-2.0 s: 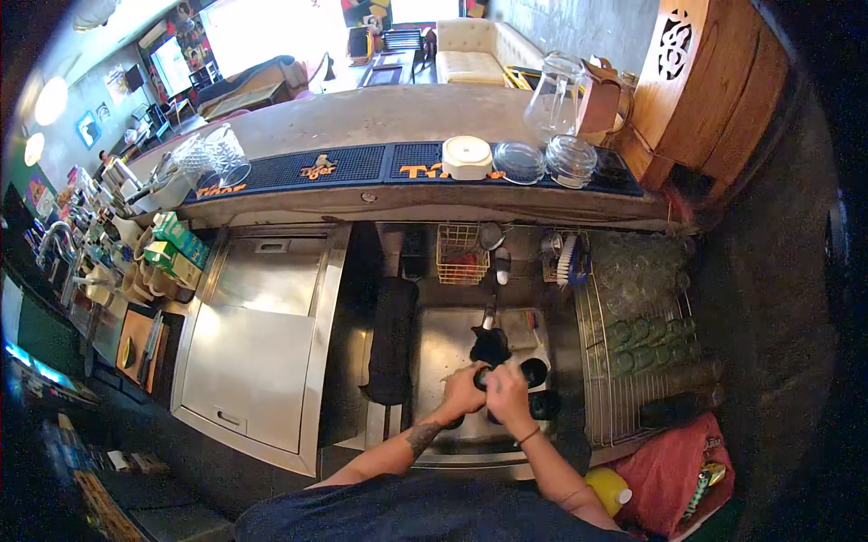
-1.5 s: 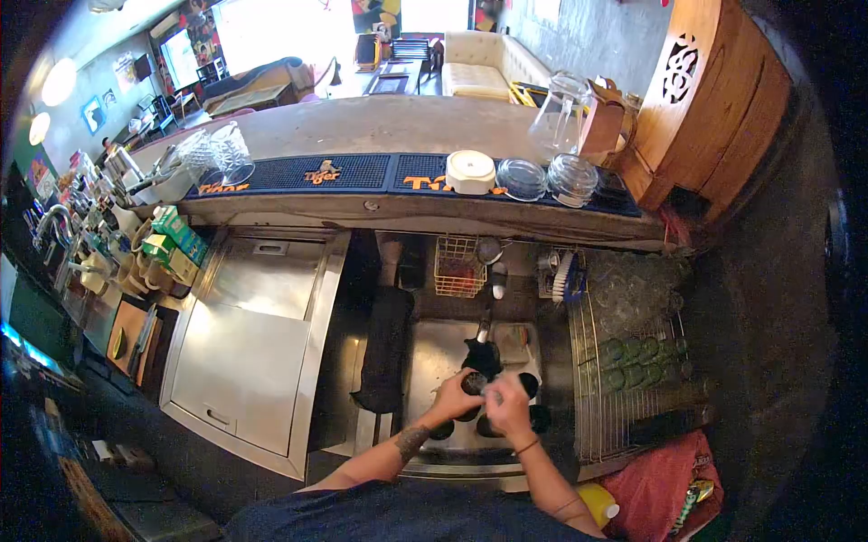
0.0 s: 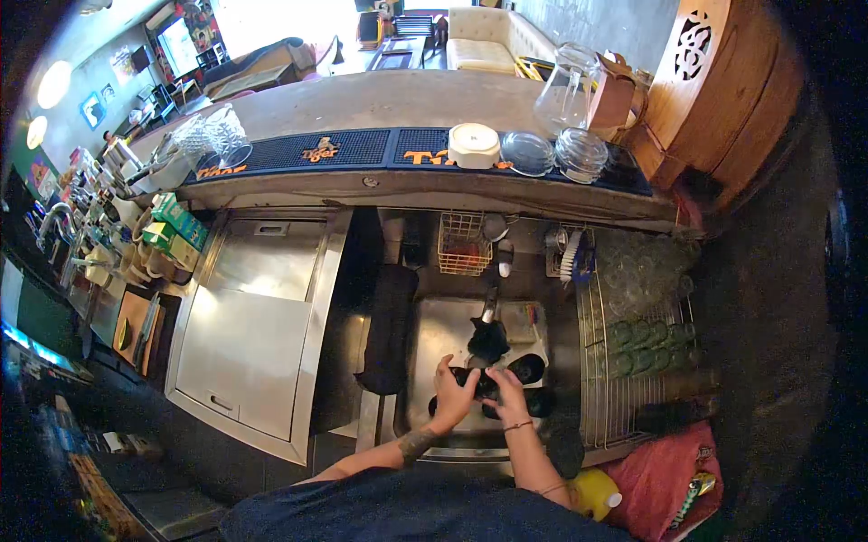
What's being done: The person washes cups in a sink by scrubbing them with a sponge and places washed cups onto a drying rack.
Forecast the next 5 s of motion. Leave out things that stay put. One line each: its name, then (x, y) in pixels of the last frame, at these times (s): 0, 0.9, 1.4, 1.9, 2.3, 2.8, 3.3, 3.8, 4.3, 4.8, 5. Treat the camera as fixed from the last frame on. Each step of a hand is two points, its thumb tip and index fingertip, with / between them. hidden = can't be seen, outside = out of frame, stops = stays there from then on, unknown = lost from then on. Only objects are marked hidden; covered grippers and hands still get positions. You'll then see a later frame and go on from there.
black plastic cup: (473, 382) (472, 367) (465, 370) (468, 375) (461, 378) (474, 385) (479, 392) (464, 382) (447, 406) stops
gray soapy sponge: (490, 397) (505, 361) (508, 362) (509, 364) (527, 373) (506, 375) (503, 390) (507, 370) (535, 381) (538, 418) (561, 431)
left hand: (476, 370)/(445, 354) (482, 354)/(474, 351) (483, 362)/(475, 351) (489, 375)/(480, 357) (464, 356)/(484, 362) (487, 371)/(487, 357) (486, 386)/(486, 362) (478, 381)/(468, 362) (457, 415)/(460, 386) (500, 397)/(502, 378) (576, 395)/(585, 381)
right hand: (492, 369)/(494, 368) (500, 363)/(503, 361) (504, 360)/(505, 363) (501, 364)/(504, 377) (524, 375)/(522, 361) (500, 374)/(501, 373) (500, 367)/(492, 380) (506, 367)/(505, 373) (526, 378)/(534, 374) (531, 412)/(534, 406) (555, 425)/(557, 419)

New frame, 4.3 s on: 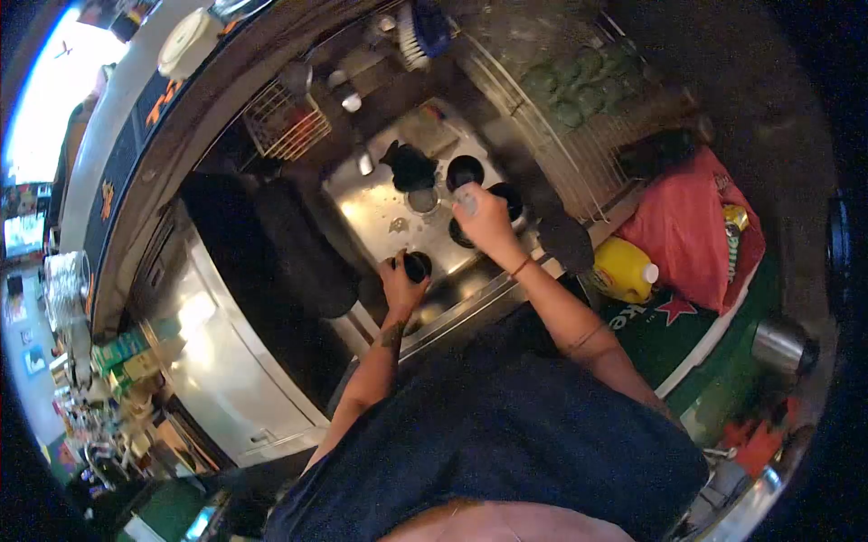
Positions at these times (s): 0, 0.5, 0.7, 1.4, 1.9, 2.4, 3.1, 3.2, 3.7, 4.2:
gray soapy sponge: (467, 201) (503, 237) (538, 243) (716, 161) (699, 152) (663, 142) (684, 126) (653, 128) (413, 232) (384, 203)
stack of black cups: (658, 153) (658, 153) (658, 153) (656, 150) (653, 157) (620, 174) (615, 175) (583, 181) (394, 216) (382, 209)
left hand: (425, 277)/(404, 249) (445, 240)/(430, 219) (525, 196)/(525, 173) (633, 156)/(636, 132) (660, 128)/(652, 150) (645, 157)/(640, 163) (640, 211)/(613, 162) (600, 234)/(577, 167) (403, 248)/(368, 220) (384, 211)/(362, 200)
right hand: (454, 204)/(460, 193) (489, 237)/(489, 226) (526, 242)/(524, 231) (711, 154)/(720, 144) (695, 147)/(698, 139) (658, 139)/(654, 146) (673, 126)/(669, 131) (639, 135)/(640, 127) (411, 238)/(407, 224) (384, 222)/(380, 212)

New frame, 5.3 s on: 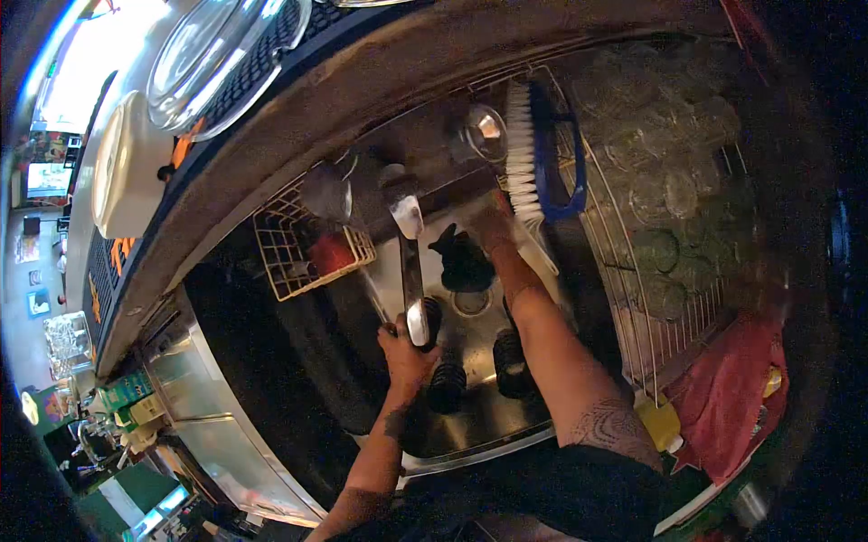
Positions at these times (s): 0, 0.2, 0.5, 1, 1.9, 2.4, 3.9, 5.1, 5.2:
gray soapy sponge: (476, 244) (483, 229) (473, 302) (483, 361) (473, 411) hidden hidden (450, 427) (452, 427)
black plastic cup: hidden hidden (416, 346) (454, 389) (456, 438) (457, 411) (456, 414) (438, 417) (451, 422)
left hand: (436, 347)/(401, 316) (429, 348)/(386, 325) (404, 369)/(411, 363) (459, 414)/(459, 389) (470, 460)/(473, 434) (481, 417)/(457, 398) (467, 422)/(432, 393) (456, 424)/(431, 400) (460, 429)/(434, 404)
right hand: (482, 211)/(477, 210) (479, 236)/(483, 225) (456, 311)/(463, 290) (466, 372)/(474, 360) (455, 417)/(465, 391) (431, 436)/(462, 420) (452, 419)/(467, 413) (437, 434)/(457, 425) (439, 421)/(461, 412)

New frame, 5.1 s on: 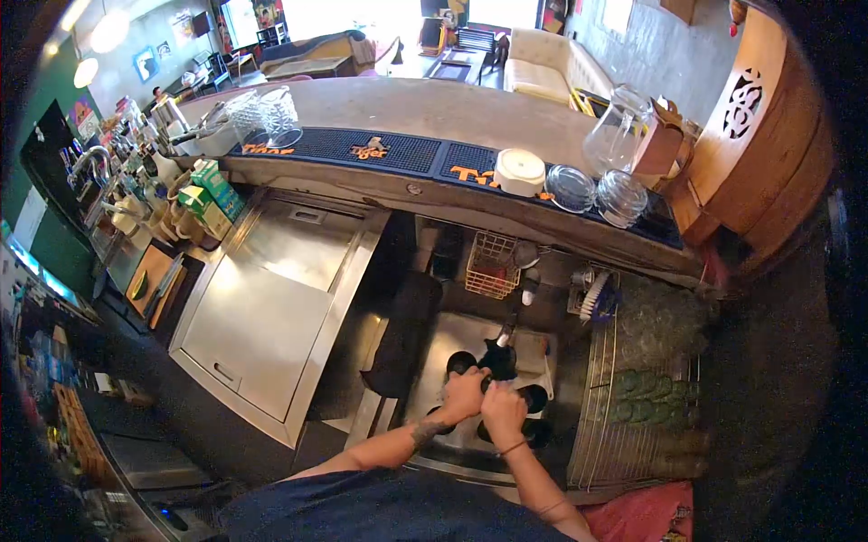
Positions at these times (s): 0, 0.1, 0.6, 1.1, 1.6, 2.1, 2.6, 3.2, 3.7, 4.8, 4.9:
gray soapy sponge: (500, 385) (501, 385) (506, 386) (511, 386) (512, 389) (492, 401) (522, 390) hidden hidden (515, 402) (515, 403)
black plastic cup: (486, 386) (494, 391) (493, 390) (488, 389) (490, 393) (500, 407) (486, 392) (484, 391) (494, 405) (503, 414) (502, 415)
left hand: (494, 394)/(489, 373) (496, 397)/(493, 374) (495, 398)/(492, 373) (499, 397)/(495, 379) (500, 401)/(495, 383) (502, 416)/(503, 391) (495, 408)/(489, 384) (483, 403)/(483, 386) (489, 423)/(499, 383) (497, 437)/(511, 398) (496, 435)/(510, 396)
right hand: (494, 382)/(500, 390) (496, 379)/(503, 388) (499, 381)/(502, 389) (503, 385)/(507, 391) (501, 388)/(504, 395) (503, 389)/(508, 392) (499, 388)/(510, 388) (491, 382)/(497, 376) (503, 387)/(501, 383) (516, 397)/(516, 392) (514, 397)/(516, 392)

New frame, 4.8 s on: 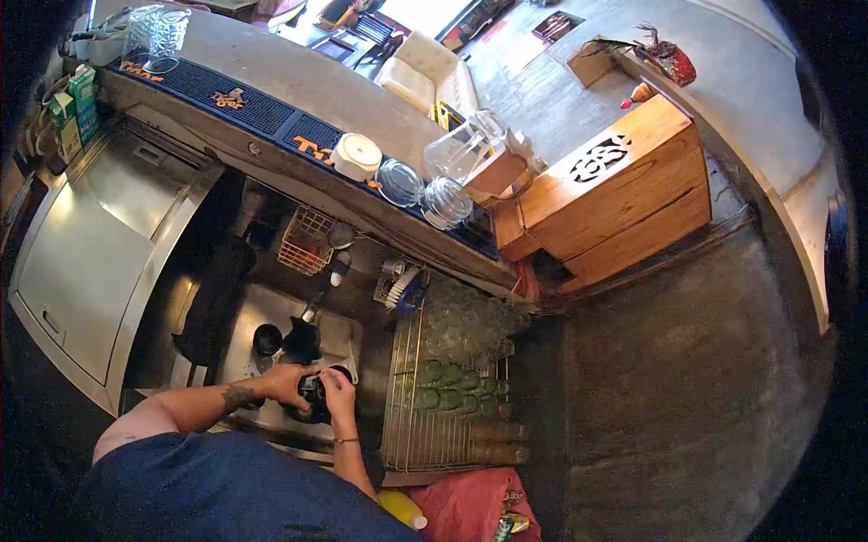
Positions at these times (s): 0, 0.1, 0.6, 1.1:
black plastic cup: (312, 389) (310, 389) (297, 379) (294, 375)
right hand: (323, 373)/(323, 368) (321, 372)/(323, 368) (313, 366)/(318, 364) (299, 371)/(311, 371)

